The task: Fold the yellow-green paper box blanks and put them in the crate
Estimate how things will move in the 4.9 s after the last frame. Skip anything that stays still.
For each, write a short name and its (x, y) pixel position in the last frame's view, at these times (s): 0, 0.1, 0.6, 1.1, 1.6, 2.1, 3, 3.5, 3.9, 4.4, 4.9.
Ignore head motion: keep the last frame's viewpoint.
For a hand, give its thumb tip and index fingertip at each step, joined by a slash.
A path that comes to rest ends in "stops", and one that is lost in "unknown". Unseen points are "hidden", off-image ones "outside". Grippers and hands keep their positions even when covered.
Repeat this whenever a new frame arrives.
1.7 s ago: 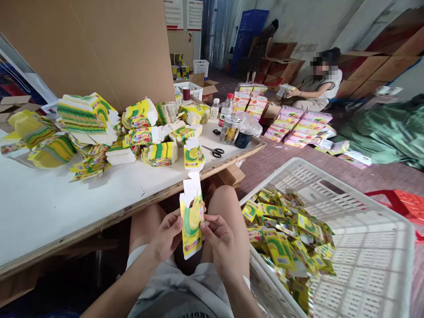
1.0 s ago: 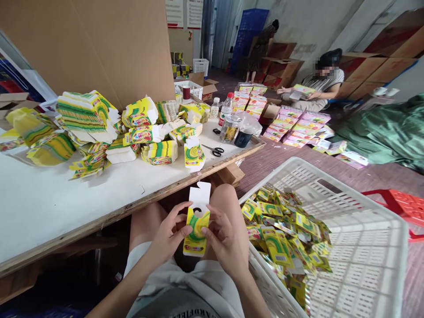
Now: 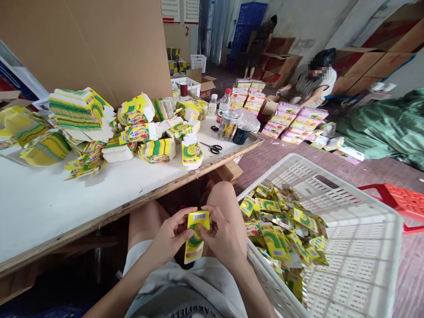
yellow-green paper box blank: (196, 235) (196, 234) (262, 208) hidden hidden hidden hidden hidden hidden hidden hidden
yellow-green paper box blank: (191, 152) (191, 152) (191, 152) (200, 165) (199, 213) (199, 213) (198, 231) (197, 233) (197, 231) (208, 231) hidden
left hand: (196, 228)/(199, 209) (196, 228)/(198, 210) (207, 197)/(201, 172) (184, 183)/(192, 171) (190, 205)/(203, 198) (195, 206)/(197, 201) (198, 227)/(199, 210) (198, 227)/(200, 205) (199, 225)/(200, 206) (209, 225)/(210, 206) (190, 163)/(194, 156)
right hand: (201, 225)/(200, 209) (202, 224)/(201, 209) (249, 213)/(256, 210) (229, 207)/(218, 204) (211, 214)/(209, 214) (205, 217)/(203, 221) (213, 219)/(205, 211) (202, 221)/(203, 207) (201, 222)/(203, 207) (217, 215)/(217, 210) (258, 219)/(258, 220)

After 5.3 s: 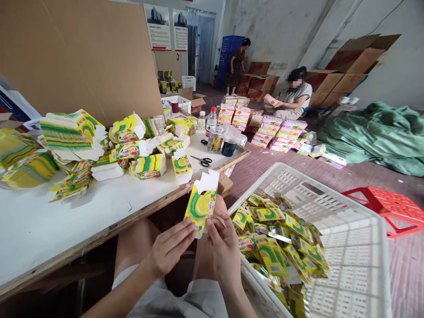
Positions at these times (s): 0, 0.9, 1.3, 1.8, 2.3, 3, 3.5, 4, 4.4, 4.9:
yellow-green paper box blank: (201, 205) (182, 229) (184, 246) (187, 247) (189, 243) (252, 211) hidden hidden hidden hidden
yellow-green paper box blank: (182, 164) (182, 164) (182, 164) (182, 164) (182, 164) (182, 164) (184, 175) (181, 232) (179, 231) (183, 240)
left hand: (185, 242)/(197, 235) (182, 222)/(182, 214) (184, 244)/(184, 223) (188, 242)/(190, 220) (189, 238)/(191, 214) (200, 195)/(194, 169) (173, 199)/(181, 189) (173, 223)/(191, 214) (176, 221)/(185, 217) (179, 238)/(178, 217)
right hand: (210, 219)/(212, 212) (190, 231)/(192, 236) (197, 232)/(193, 224) (204, 228)/(196, 225) (195, 232)/(194, 217) (238, 210)/(242, 203) (209, 215)/(204, 211) (190, 232)/(191, 226) (186, 233)/(186, 235) (191, 232)/(192, 217)

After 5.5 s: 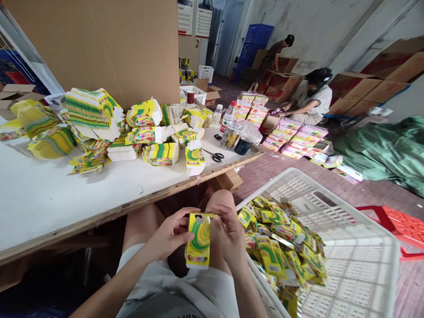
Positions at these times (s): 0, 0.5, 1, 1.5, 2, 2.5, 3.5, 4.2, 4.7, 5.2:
yellow-green paper box blank: (199, 239) (200, 231) (214, 227) (288, 230) (288, 230) (288, 230) hidden hidden hidden hidden
yellow-green paper box blank: (195, 156) (195, 156) (195, 156) (195, 156) (195, 155) (215, 193) (195, 212) (199, 230) (201, 228) (217, 228)
left hand: (197, 234)/(200, 210) (201, 228)/(204, 206) (214, 220)/(215, 201) (185, 165)/(192, 164) (185, 158)/(188, 158) (198, 223)/(209, 213) (194, 210)/(186, 193) (200, 226)/(201, 208) (201, 225)/(203, 206) (216, 220)/(217, 202)
right hand: (215, 214)/(211, 208) (206, 220)/(204, 205) (223, 210)/(221, 204) (243, 212)/(240, 211) (224, 209)/(222, 209) (219, 204)/(215, 205) (201, 214)/(203, 212) (216, 211)/(209, 207) (205, 220)/(205, 205) (231, 214)/(229, 209)

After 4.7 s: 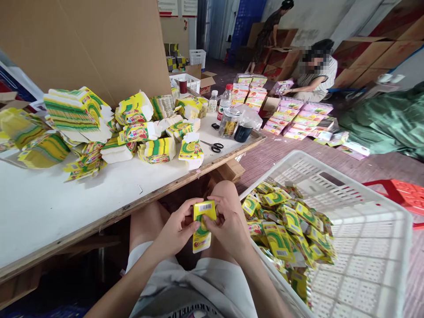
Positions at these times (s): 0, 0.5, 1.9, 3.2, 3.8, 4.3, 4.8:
yellow-green paper box blank: (203, 224) (219, 223) hidden hidden hidden hidden hidden
yellow-green paper box blank: (190, 148) (190, 148) (197, 208) (204, 223) (201, 224) (207, 227) (308, 216)
left hand: (202, 222)/(203, 202) (217, 216)/(217, 197) (198, 206)/(204, 202) (204, 220)/(205, 202) (202, 219)/(202, 201) (208, 217)/(207, 200) (199, 172)/(196, 154)
right hand: (207, 215)/(206, 200) (233, 208)/(231, 203) (204, 214)/(203, 214) (213, 213)/(209, 200) (209, 213)/(206, 198) (217, 211)/(212, 202) (286, 208)/(291, 204)

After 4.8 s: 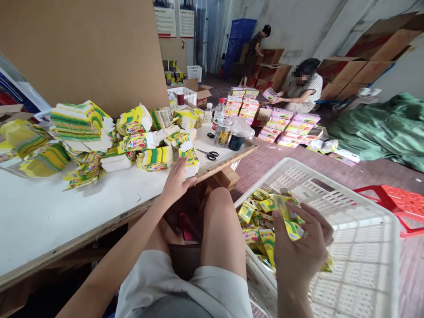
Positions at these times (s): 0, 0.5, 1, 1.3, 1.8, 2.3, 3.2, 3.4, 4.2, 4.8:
yellow-green paper box blank: (189, 157) (186, 159) (185, 157) (198, 194) (188, 221) (183, 230) (185, 227) (191, 225) (193, 242) (194, 239)
left hand: (195, 179)/(192, 163) (176, 165)/(181, 163) (171, 163)/(176, 160) (182, 216)/(191, 212) (182, 216)/(197, 210) (181, 214)/(198, 224) (188, 218)/(194, 221) (191, 220)/(190, 215) (192, 234)/(192, 209) (194, 233)/(195, 212)
right hand: (272, 211)/(277, 208) (216, 213)/(214, 212) (207, 211)/(204, 211) (212, 202)/(210, 198) (198, 223)/(196, 221) (200, 222)/(198, 211) (193, 224)/(194, 219) (195, 222)/(194, 228) (207, 219)/(200, 214) (200, 228)/(198, 214)

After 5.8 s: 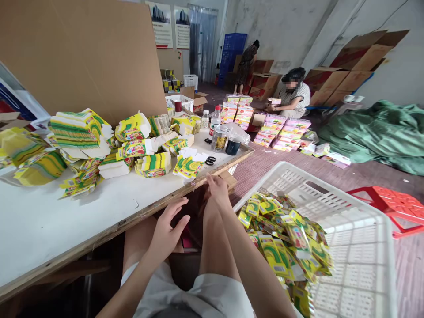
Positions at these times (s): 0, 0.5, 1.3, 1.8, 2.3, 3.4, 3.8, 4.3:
yellow-green paper box blank: (189, 165) (188, 183) (185, 223) (188, 248) (188, 241) (250, 205) hidden hidden
yellow-green paper box blank: hidden (183, 163) (183, 163) (183, 163) (183, 163) (183, 163) (180, 165) (183, 219)
left hand: (187, 214)/(187, 201) (173, 206)/(180, 198) (184, 216)/(183, 205) (187, 240)/(184, 222) (187, 234)/(190, 217) (182, 181)/(175, 172) (173, 179)/(174, 183) (177, 221)/(193, 208)

